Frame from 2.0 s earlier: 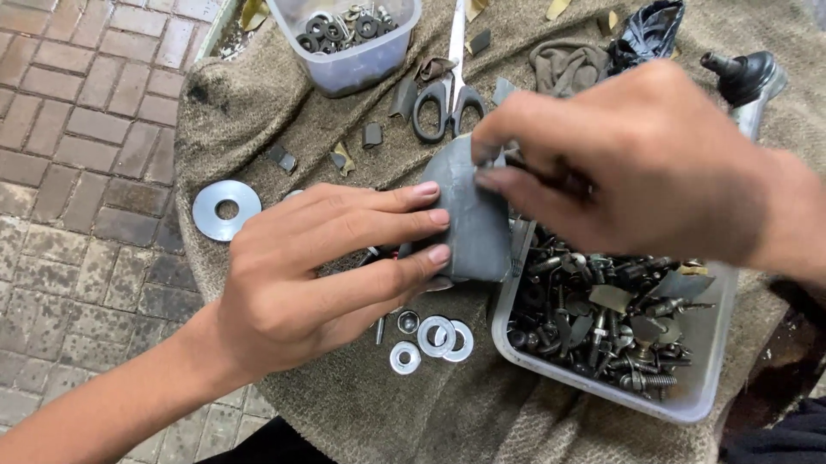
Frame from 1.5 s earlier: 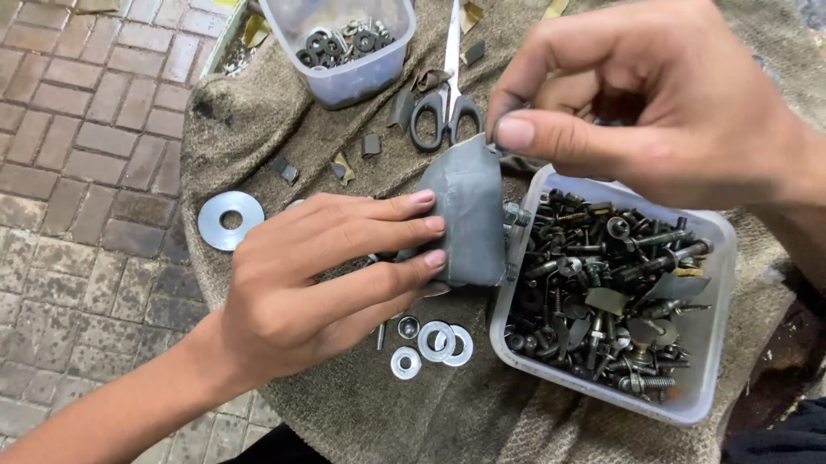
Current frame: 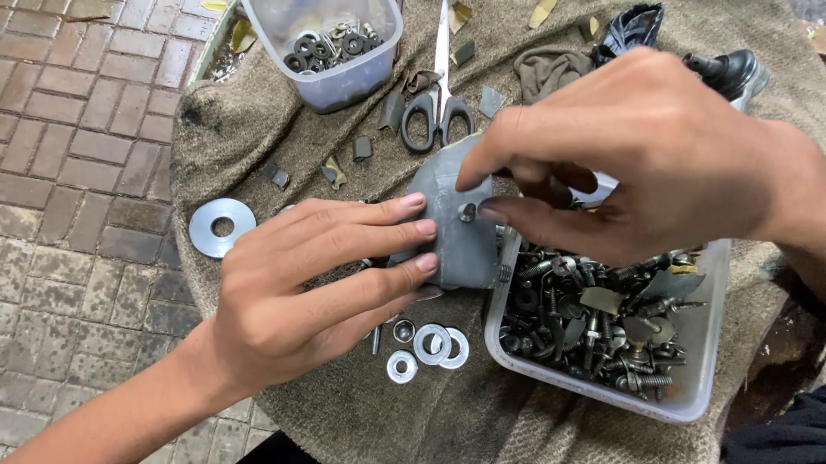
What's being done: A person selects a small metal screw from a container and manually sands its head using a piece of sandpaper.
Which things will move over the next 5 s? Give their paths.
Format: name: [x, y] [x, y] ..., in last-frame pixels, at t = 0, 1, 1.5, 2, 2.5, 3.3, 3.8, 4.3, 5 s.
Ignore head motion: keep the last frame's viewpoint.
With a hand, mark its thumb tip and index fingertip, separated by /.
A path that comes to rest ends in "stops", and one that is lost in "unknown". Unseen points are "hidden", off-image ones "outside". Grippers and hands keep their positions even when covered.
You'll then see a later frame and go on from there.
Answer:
small dark metal screw: [467, 211] [462, 233] [469, 198] [470, 215] [469, 214] [473, 203] [480, 176] hidden hidden
left hand: [428, 283]/[432, 267] [432, 285]/[432, 265] [426, 285]/[430, 269] [440, 283]/[428, 279] [440, 225]/[444, 203] [399, 267]/[440, 241] stops
right hand: [487, 201]/[478, 187] [471, 237]/[460, 237] [474, 213]/[469, 207] [475, 232]/[478, 211] [495, 218]/[478, 204] [475, 212]/[481, 202] [484, 191]/[482, 182] [482, 243]/[476, 235] [482, 229]/[473, 218]

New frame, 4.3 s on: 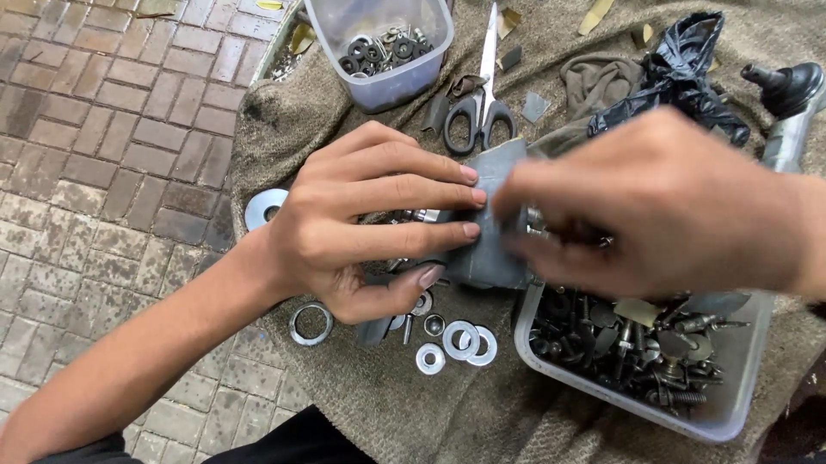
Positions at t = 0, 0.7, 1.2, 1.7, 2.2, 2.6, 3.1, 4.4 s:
small dark metal screw: hidden hidden [521, 158] [537, 180] [524, 172] [519, 186] [516, 180] [486, 192]
left hand: [437, 261]/[476, 239] [440, 262]/[476, 239] [447, 259]/[477, 241] [523, 178]/[528, 138] [519, 163]/[509, 152] [524, 184]/[502, 163] [512, 187]/[487, 159] [498, 184]/[479, 173]
right hand: [515, 246]/[510, 238] [517, 233]/[508, 221] [524, 169]/[531, 158] [553, 156]/[523, 166] [530, 155]/[508, 166] [522, 164]/[513, 184] [531, 164]/[510, 163] [517, 174]/[499, 166]

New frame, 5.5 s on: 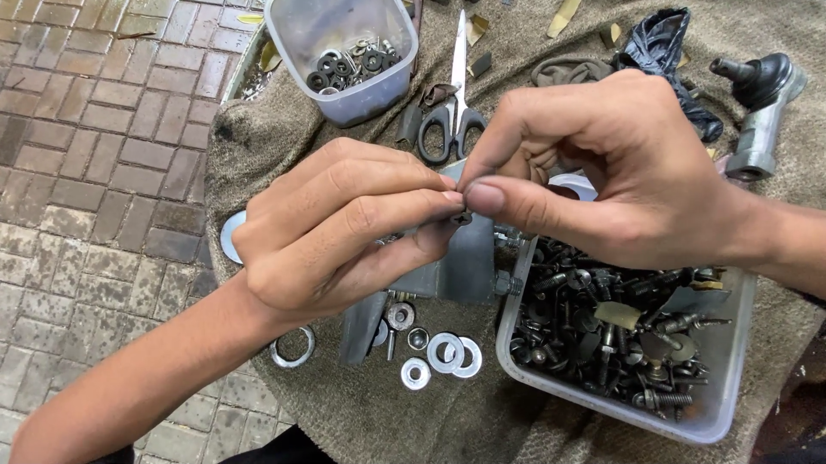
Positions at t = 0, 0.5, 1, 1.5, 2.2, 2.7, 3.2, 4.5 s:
small dark metal screw: [461, 217] [459, 216] [458, 212] [456, 209] [441, 202] [445, 202] hidden hidden
left hand: [464, 210]/[451, 193] [463, 207]/[452, 193] [464, 203]/[452, 185] [462, 199]/[449, 185] [453, 189]/[431, 180] [459, 209]/[440, 187] [459, 224]/[444, 194] [455, 198]/[447, 187]
right hand: [468, 201]/[466, 196] [468, 202]/[462, 191] [465, 203]/[464, 188] [467, 196]/[461, 187] [474, 166]/[467, 171] [485, 234]/[446, 216] [454, 225]/[446, 222] [469, 212]/[455, 212]

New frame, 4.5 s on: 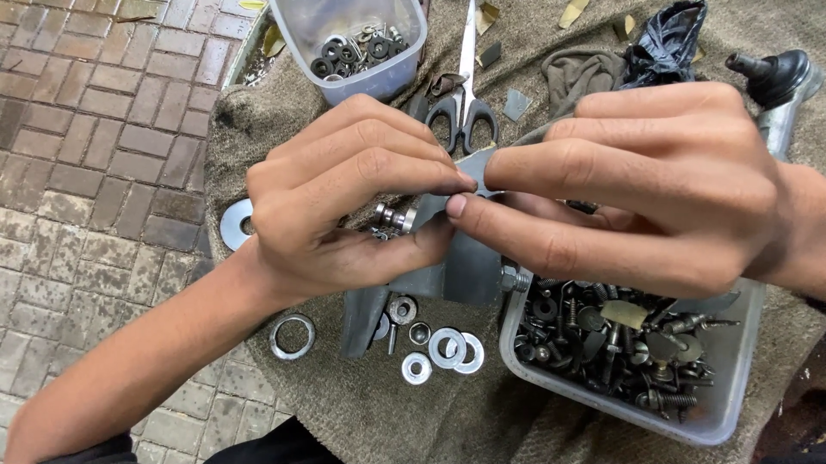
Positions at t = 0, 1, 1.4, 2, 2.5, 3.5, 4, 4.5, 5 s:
small dark metal screw: hidden [466, 209] [467, 206] [468, 201] [467, 200] hidden hidden [485, 206] [470, 191]
left hand: [468, 191]/[460, 179] [459, 213]/[467, 187] [456, 206]/[464, 195] [463, 200]/[462, 186] [464, 200]/[464, 183] [468, 190]/[459, 185] [474, 196]/[470, 189] [472, 191]/[459, 185] [466, 202]/[470, 175]
right hand: [484, 205]/[468, 205] [530, 202]/[473, 184] [519, 217]/[472, 202] [503, 202]/[476, 169] [509, 207]/[477, 178] [530, 219]/[476, 188] [533, 237]/[482, 202] [470, 243]/[483, 180] [502, 213]/[482, 182]

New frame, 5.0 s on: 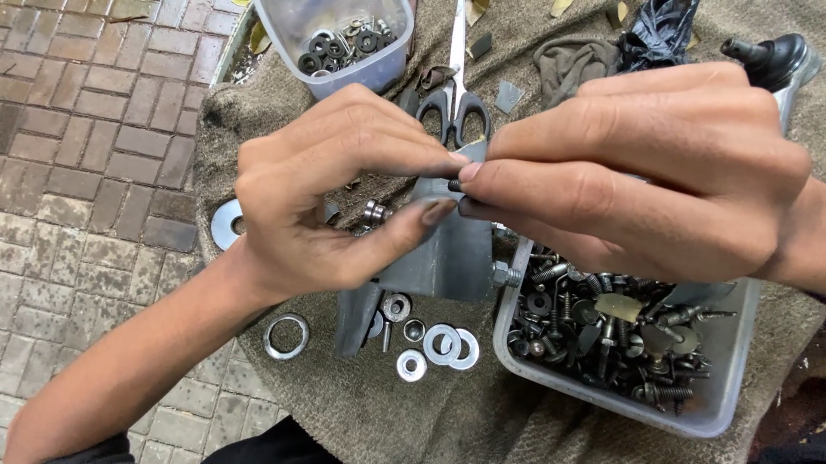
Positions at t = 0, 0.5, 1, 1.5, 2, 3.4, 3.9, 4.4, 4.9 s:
small dark metal screw: [454, 186] [453, 193] [467, 189] [454, 183] [407, 147] [442, 225] [432, 228] stops
gray sandpaper with yellow backing: [453, 236] [453, 236] [453, 236] [453, 236] [446, 226] [476, 202] [500, 166] stops
left hand: [450, 197]/[454, 170] [455, 183]/[456, 178] [453, 180]/[454, 170] [435, 176]/[431, 169] [392, 148]/[400, 122] [424, 244]/[429, 217] [418, 240]/[427, 217] [420, 241]/[429, 217] [425, 236]/[425, 213]
right hand: [487, 208]/[466, 177] [481, 216]/[467, 188] [490, 230]/[485, 175] [539, 162]/[541, 170] [454, 218]/[465, 135] [552, 294]/[451, 224] [455, 282]/[429, 256] [453, 269]/[437, 254] [439, 274]/[430, 264]

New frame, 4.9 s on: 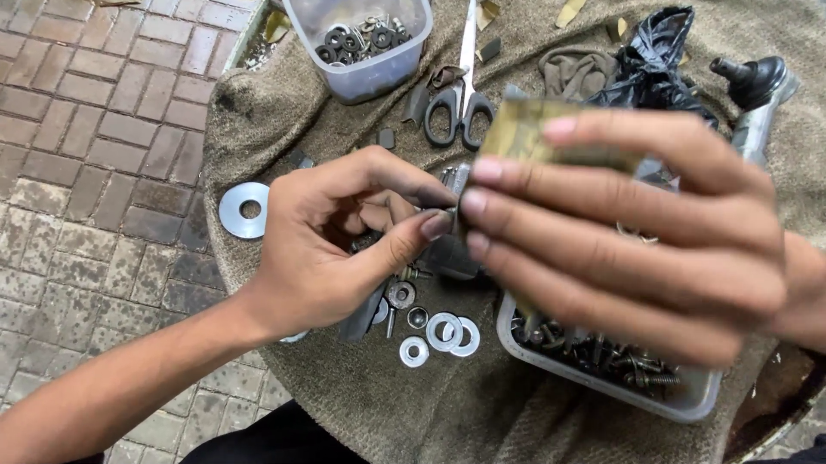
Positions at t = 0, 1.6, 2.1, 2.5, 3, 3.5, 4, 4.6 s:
gray sandpaper with yellow backing: [532, 157] hidden hidden hidden [555, 158] [520, 159] [518, 159] [514, 153]

